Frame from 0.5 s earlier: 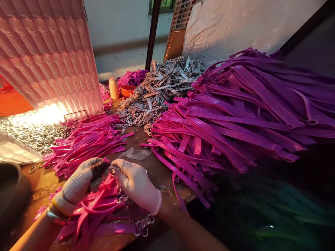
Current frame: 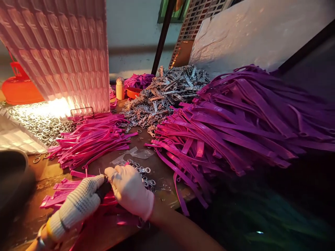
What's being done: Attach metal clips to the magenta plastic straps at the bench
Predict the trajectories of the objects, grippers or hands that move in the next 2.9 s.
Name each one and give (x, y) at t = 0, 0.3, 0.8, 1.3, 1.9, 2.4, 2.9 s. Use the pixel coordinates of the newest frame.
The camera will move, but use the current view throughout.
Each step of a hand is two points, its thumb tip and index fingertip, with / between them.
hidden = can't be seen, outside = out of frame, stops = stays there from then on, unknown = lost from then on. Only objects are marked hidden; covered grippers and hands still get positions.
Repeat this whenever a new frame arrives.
handful of metal rings: hidden hidden hidden (74, 187) (88, 189) (85, 196) hidden
magenta plastic strap: (93, 209) (89, 214) (91, 217) (98, 209) (98, 209) (98, 209) hidden
metal clip: hidden hidden hidden hidden (142, 138) (111, 169) (100, 180)
left hand: (104, 190)/(110, 190) (104, 184)/(108, 187) (101, 190)/(105, 193) (81, 179)/(84, 165) (95, 184)/(95, 173) (90, 195)/(89, 175) unknown
right hand: (113, 176)/(109, 176) (107, 186)/(103, 173) (109, 187)/(112, 183) (145, 135)/(146, 135) (147, 140)/(144, 139) (113, 165)/(109, 160) (103, 183)/(101, 184)

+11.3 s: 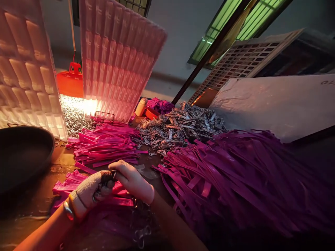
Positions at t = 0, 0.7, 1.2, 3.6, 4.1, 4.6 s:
handful of metal rings: (103, 185) (104, 184) (85, 171) hidden (106, 196) hidden
magenta plastic strap: hidden hidden hidden (120, 156) (98, 214) (92, 216)
metal clip: hidden hidden hidden (146, 177) (123, 181) (115, 183)
left hand: (113, 174)/(110, 181) (115, 173)/(111, 179) (86, 161)/(90, 157) (139, 164)/(138, 165) (122, 181)/(118, 187) (115, 182)/(111, 187)
right hand: (114, 173)/(109, 169) (114, 176)/(117, 184) (122, 164)/(122, 165) (145, 188)/(139, 182) (126, 184)/(123, 183) (121, 189)/(119, 188)

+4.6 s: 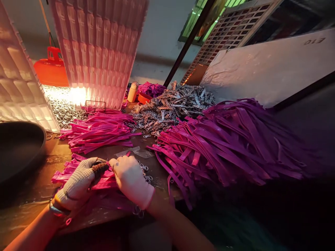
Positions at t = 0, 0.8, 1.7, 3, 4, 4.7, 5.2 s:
handful of metal rings: hidden hidden (94, 173) (97, 184) (96, 174) (91, 146) hidden
magenta plastic strap: (90, 194) (88, 197) (96, 191) hidden hidden hidden hidden
metal clip: hidden hidden hidden (111, 164) (105, 158) (110, 137) hidden
left hand: (108, 162)/(106, 168) (110, 168)/(109, 174) (104, 158)/(107, 158) (106, 163)/(110, 166) (102, 160)/(103, 165) (99, 137)/(101, 137) (93, 147)/(100, 144)
right hand: (116, 168)/(114, 168) (113, 169)/(113, 167) (135, 153)/(138, 153) (112, 164)/(109, 156) (104, 159)/(102, 156) (109, 136)/(110, 141) (118, 154)/(119, 152)

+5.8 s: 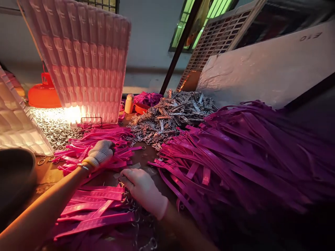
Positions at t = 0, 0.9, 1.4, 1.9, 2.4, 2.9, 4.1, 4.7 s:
magenta plastic strap: (97, 155) (78, 224) (82, 221) (89, 226) (104, 221) stops
metal clip: (121, 180) (100, 188) (106, 190) (121, 189) hidden hidden hidden hidden
metal clip: hidden hidden hidden hidden hidden (117, 156) (109, 170) hidden
left hand: (113, 151)/(115, 150) (99, 192)/(97, 201) (105, 201)/(105, 206) unknown
right hand: (121, 178)/(121, 179) (109, 194)/(105, 192) (110, 199)/(109, 191) (115, 214)/(122, 204) (134, 147)/(129, 145) (121, 157)/(116, 153) (109, 167)/(111, 171) (112, 150)/(112, 150)

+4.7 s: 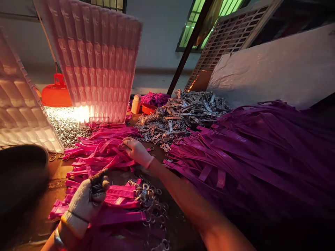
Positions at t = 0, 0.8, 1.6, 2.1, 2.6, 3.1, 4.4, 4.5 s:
handful of metal rings: (96, 190) (87, 201) hidden hidden (87, 193) (104, 197) (109, 212) (110, 205)
magenta plastic strap: (107, 152) (84, 248) (94, 236) (95, 234) (109, 218) (109, 218) hidden hidden
metal clip: hidden hidden (119, 181) (120, 190) hidden hidden hidden hidden
metal clip: hidden hidden hidden hidden hidden (153, 136) (121, 190) (120, 188)
left hand: (102, 181)/(104, 173) (103, 180)/(104, 184) (119, 185)/(119, 194) (121, 196)/(117, 205) (97, 176)/(103, 174) (113, 180)/(121, 177) (124, 196)/(119, 203) (122, 194)/(118, 198)
right hand: (121, 148)/(120, 148) (104, 220)/(98, 216) (120, 192)/(117, 176) (126, 196)/(127, 192) (148, 151)/(149, 150) (154, 140)/(153, 141) (123, 192)/(126, 196) (122, 194)/(126, 197)

